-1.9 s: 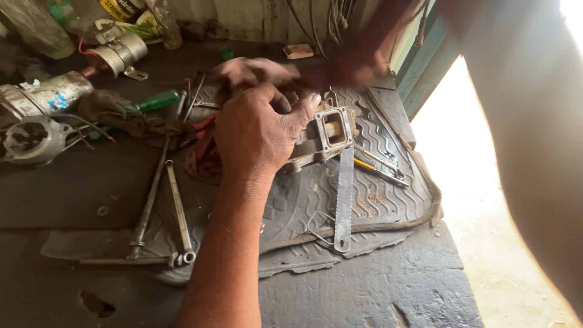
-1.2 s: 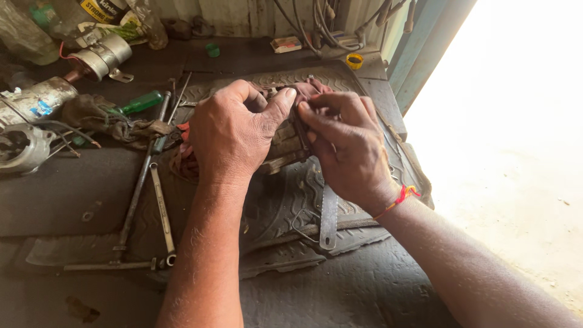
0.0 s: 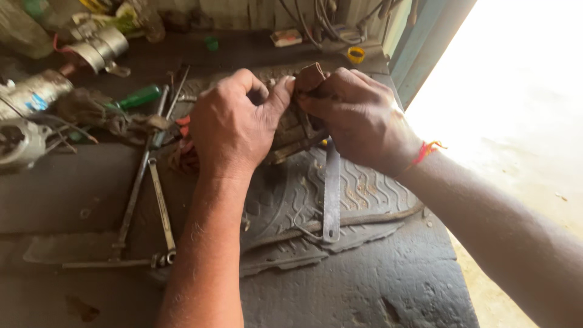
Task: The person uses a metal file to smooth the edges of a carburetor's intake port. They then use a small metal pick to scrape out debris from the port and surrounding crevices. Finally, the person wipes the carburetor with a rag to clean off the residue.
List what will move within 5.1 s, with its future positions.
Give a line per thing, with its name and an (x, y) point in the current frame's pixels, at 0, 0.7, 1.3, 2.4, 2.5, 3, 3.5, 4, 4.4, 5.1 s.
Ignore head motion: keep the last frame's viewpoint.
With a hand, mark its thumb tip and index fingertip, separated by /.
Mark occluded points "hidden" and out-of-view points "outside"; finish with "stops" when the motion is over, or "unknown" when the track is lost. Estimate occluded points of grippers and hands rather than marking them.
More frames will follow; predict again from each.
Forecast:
maroon rag: (312, 78) (318, 78) (354, 143) (325, 116) (341, 121) (343, 111) (353, 126) stops
long flat saw blade (file): (332, 190) (332, 190) (332, 190) (332, 190) (332, 190) (332, 190) (343, 199) (353, 191) (387, 199) (348, 213)
right hand: (324, 114)/(301, 104) (317, 113)/(301, 94) (353, 117)/(345, 103) (334, 135)/(325, 136) (358, 101)/(352, 100) (360, 125)/(359, 108) (325, 201)/(342, 168) (351, 193)/(358, 163) (414, 230)/(409, 211) (375, 265)/(361, 259)

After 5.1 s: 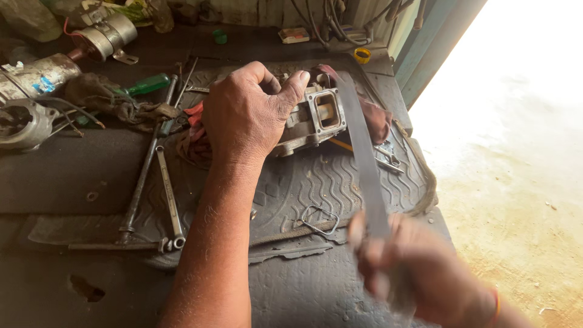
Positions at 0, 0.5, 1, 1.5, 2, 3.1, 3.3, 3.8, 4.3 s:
long flat saw blade (file): (372, 187) (513, 127) (465, 153) (463, 169) (458, 193) (461, 169) (460, 176) (402, 131) (452, 127)
right hand: (381, 250)/(367, 246) (401, 142)/(393, 154) (356, 105)/(363, 96) (352, 103)/(353, 96) (357, 121)/(363, 118) (363, 120)/(359, 120) (361, 118)/(362, 122) (399, 97)/(372, 125) (370, 100)/(370, 124)

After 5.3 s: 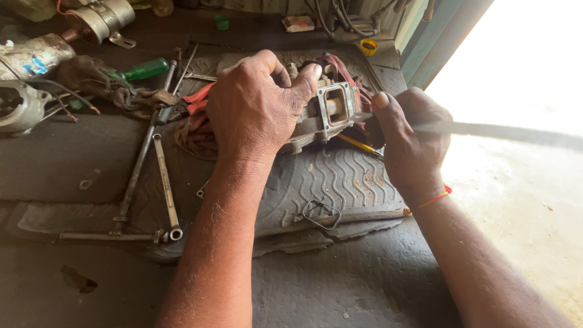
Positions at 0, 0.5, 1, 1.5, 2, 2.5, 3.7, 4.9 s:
long flat saw blade (file): (478, 130) (474, 216) (478, 197) (476, 173) (474, 164) (472, 130) (477, 178) (479, 184)
right hand: (381, 94)/(381, 115) (364, 121)/(367, 117) (368, 125)/(368, 110) (367, 119)/(371, 113) (355, 116)/(358, 109) (356, 114)/(357, 106) (358, 125)/(362, 119) (360, 124)/(364, 118)

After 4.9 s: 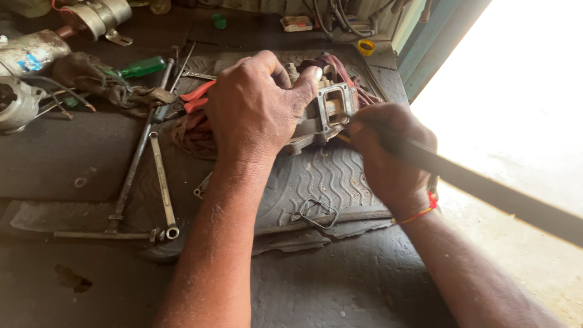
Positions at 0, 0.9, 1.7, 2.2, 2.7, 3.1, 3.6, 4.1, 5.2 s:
long flat saw blade (file): (474, 185) (470, 203) (467, 187) (470, 189) (465, 203) (462, 208) (462, 174) (464, 203) (413, 237)
right hand: (358, 125)/(362, 119) (356, 128)/(360, 123) (358, 126)/(361, 121) (363, 124)/(366, 119) (358, 130)/(362, 125) (354, 131)/(358, 126) (362, 123)/(362, 119) (358, 129)/(360, 122) (337, 141)/(339, 134)

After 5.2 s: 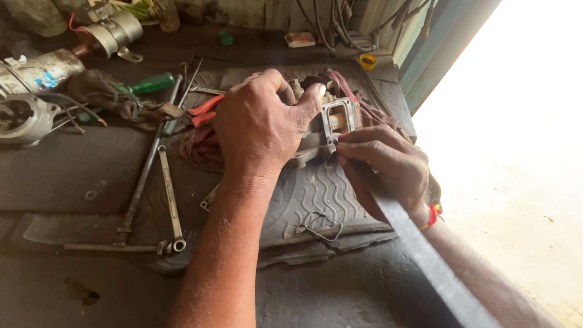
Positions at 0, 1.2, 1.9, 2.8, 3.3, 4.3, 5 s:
long flat saw blade (file): (417, 248) (416, 245) (462, 113) (451, 111) (448, 108) (384, 66) (371, 97)
right hand: (340, 153)/(342, 146) (335, 144)/(338, 136) (359, 94)/(360, 86) (368, 96)/(365, 94) (359, 99)/(357, 96) (366, 107)/(371, 105) (362, 118)/(382, 90)

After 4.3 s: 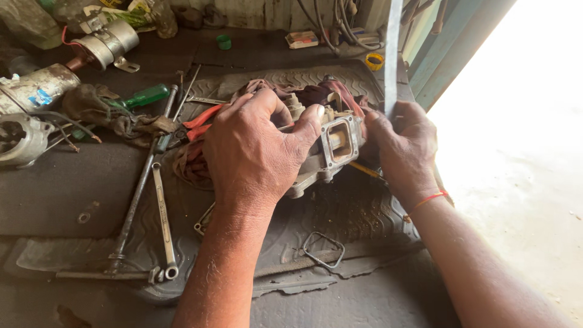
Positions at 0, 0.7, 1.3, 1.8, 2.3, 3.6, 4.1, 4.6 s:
metal carburetor body: (317, 150) (319, 149) (319, 148) (293, 148) (288, 146) hidden (292, 146) (309, 166)
long flat saw blade (file): (392, 68) (378, 101) hidden hidden hidden hidden hidden hidden
small wire brush: (164, 125) (164, 125) (164, 125) hidden hidden hidden (300, 39) (371, 62)
left hand: (320, 108)/(283, 124) (320, 111)/(283, 127) (323, 108)/(285, 123) (246, 64)/(237, 86) (178, 94)/(160, 94) (175, 93)/(136, 77) (264, 5)/(256, 12) (355, 88)/(341, 86)
right hand: (372, 115)/(379, 111) (368, 125)/(391, 93) (366, 95)/(365, 70) (315, 117)/(313, 81) (307, 118)/(307, 83) unknown

